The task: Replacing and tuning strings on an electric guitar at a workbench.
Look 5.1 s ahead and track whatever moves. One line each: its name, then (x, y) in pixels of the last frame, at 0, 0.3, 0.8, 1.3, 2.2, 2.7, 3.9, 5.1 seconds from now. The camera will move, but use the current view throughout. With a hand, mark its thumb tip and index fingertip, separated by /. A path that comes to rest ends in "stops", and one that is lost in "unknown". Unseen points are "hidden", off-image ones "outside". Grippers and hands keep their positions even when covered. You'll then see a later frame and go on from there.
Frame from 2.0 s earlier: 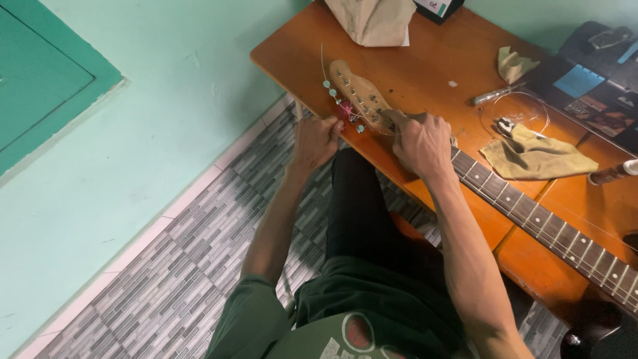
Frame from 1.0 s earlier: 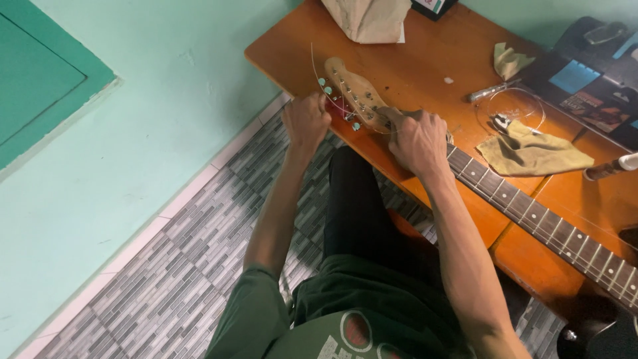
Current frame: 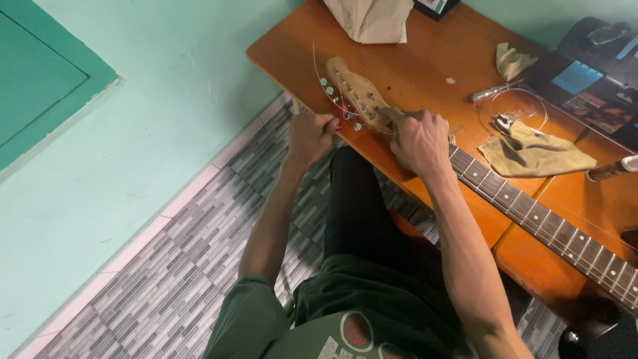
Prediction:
left hand: (337, 116)/(328, 137) (335, 112)/(326, 136) (330, 112)/(331, 128) (313, 99)/(321, 113) (343, 123)/(332, 134) (325, 96)/(325, 104) (345, 128)/(339, 138) (343, 128)/(338, 134)
right hand: (401, 124)/(389, 121) (401, 124)/(387, 120) (397, 129)/(399, 133) (398, 129)/(392, 125) (399, 132)/(399, 133) (399, 126)/(388, 120) (396, 128)/(396, 129) (395, 135)/(400, 132)

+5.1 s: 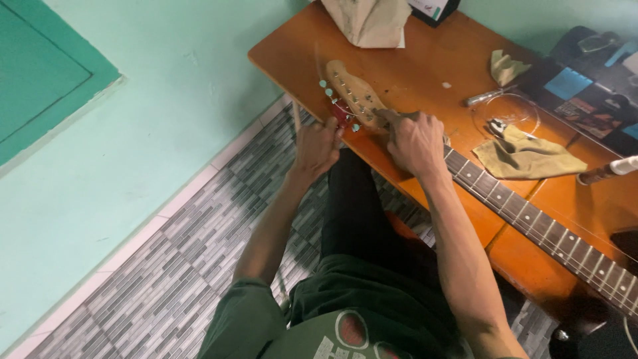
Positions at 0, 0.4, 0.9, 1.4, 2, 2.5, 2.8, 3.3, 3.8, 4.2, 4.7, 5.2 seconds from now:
left hand: (340, 130)/(335, 135) (329, 100)/(321, 109) (323, 117)/(318, 128) (343, 115)/(333, 126) (323, 117)/(314, 129) (339, 122)/(331, 131) (326, 102)/(318, 110) (320, 127)/(319, 123) (330, 128)/(331, 126) (327, 104)/(323, 105) (325, 137)/(325, 130) (326, 104)/(325, 97)
right hand: (391, 136)/(396, 134) (390, 131)/(394, 132) (393, 133)/(398, 139) (394, 129)/(384, 126) (394, 132)/(393, 134) (392, 133)/(394, 134) (397, 130)/(388, 127) (392, 134)/(396, 141) (393, 132)/(390, 127) (399, 130)/(385, 121) (395, 132)/(390, 126) (395, 133)/(396, 137)

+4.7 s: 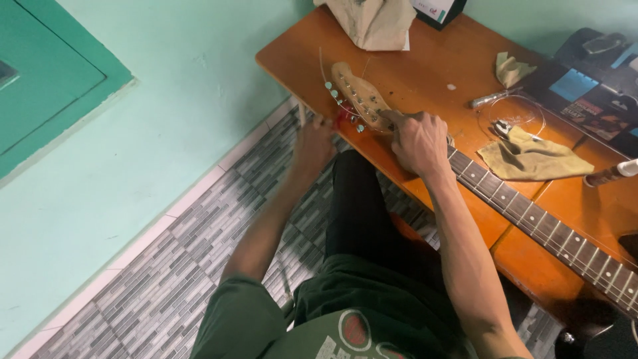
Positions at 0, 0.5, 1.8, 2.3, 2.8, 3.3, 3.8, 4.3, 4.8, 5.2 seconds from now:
left hand: (331, 137)/(331, 129) (331, 103)/(331, 96) (329, 115)/(329, 119) (339, 112)/(339, 117) (332, 102)/(325, 106) (342, 131)/(333, 137) (345, 124)/(341, 127) (328, 116)/(322, 119) (346, 120)/(339, 127) (332, 100)/(327, 104)
right hand: (400, 132)/(394, 126) (399, 132)/(400, 136) (398, 131)/(397, 135) (399, 130)/(395, 132) (395, 132)/(400, 139) (397, 133)/(398, 135) (400, 131)/(397, 133) (403, 128)/(391, 123) (399, 130)/(397, 133) (401, 129)/(396, 133)

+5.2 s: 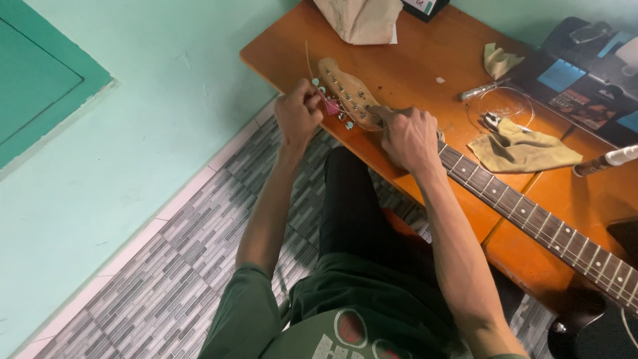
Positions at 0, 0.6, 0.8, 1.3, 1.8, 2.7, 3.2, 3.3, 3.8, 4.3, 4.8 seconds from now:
electric guitar: (506, 200) (509, 202) (509, 201) (507, 200) (510, 201) (511, 202) (515, 206) (517, 207) (523, 205) stops
left hand: (320, 96)/(315, 100) (331, 126)/(318, 132) (334, 124)/(328, 130) (318, 93)/(312, 102) (336, 127)/(327, 133) (318, 105)/(313, 111) (328, 127)/(321, 135) (329, 129)/(322, 137) (328, 132)/(323, 137) (324, 107)/(322, 110) (319, 104)/(314, 106)
right hand: (391, 125)/(386, 128) (389, 128)/(391, 138) (388, 128)/(395, 141) (391, 128)/(382, 122) (392, 125)/(391, 133) (391, 125)/(393, 133) (392, 128)/(375, 103) (392, 128)/(376, 109) (377, 120)/(383, 126) (386, 138)/(389, 130) (393, 133)/(391, 125)

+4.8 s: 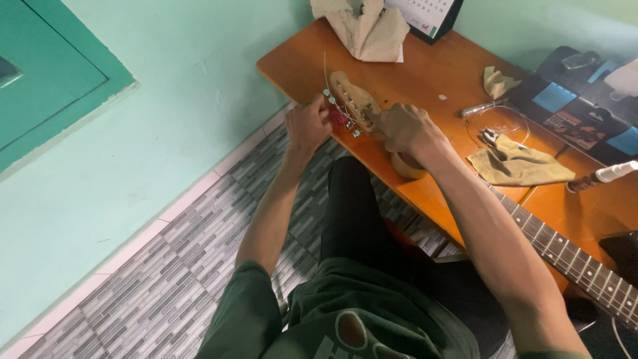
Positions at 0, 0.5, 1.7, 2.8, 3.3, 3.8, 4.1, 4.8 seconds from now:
left hand: (326, 113)/(321, 115) (341, 133)/(333, 136) (333, 109)/(328, 110) (333, 115)/(328, 113) (343, 130)/(335, 128) (332, 131)/(328, 132) (339, 125)/(333, 129) (342, 132)/(335, 135)

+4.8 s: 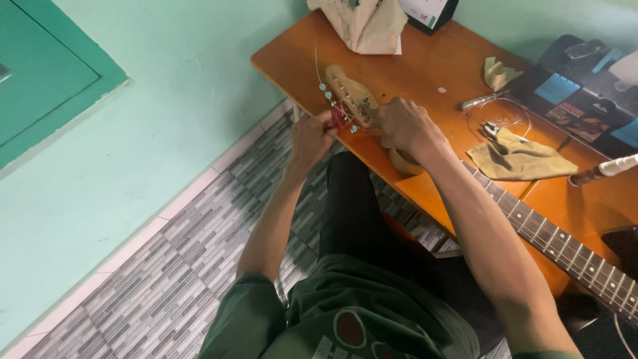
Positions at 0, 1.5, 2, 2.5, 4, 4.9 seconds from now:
red string winder: (338, 117) (331, 114) (333, 120) (324, 130) (335, 113) (322, 130)
electric guitar: (511, 207) (507, 207) (507, 209) (499, 218) (509, 207) (498, 215)
roll of brown tape: (406, 161) (406, 161) (426, 140) (420, 139) (378, 157) (375, 167)
left hand: (338, 128)/(331, 132) (324, 121)/(319, 122) (333, 131)/(326, 122) (327, 138)/(317, 141) (336, 123)/(332, 127) (325, 137)/(322, 143)
right hand: (390, 139)/(388, 129) (388, 141)/(390, 135) (386, 137)/(390, 135) (373, 138)/(373, 143) (377, 135)/(382, 134) (380, 143)/(381, 152)

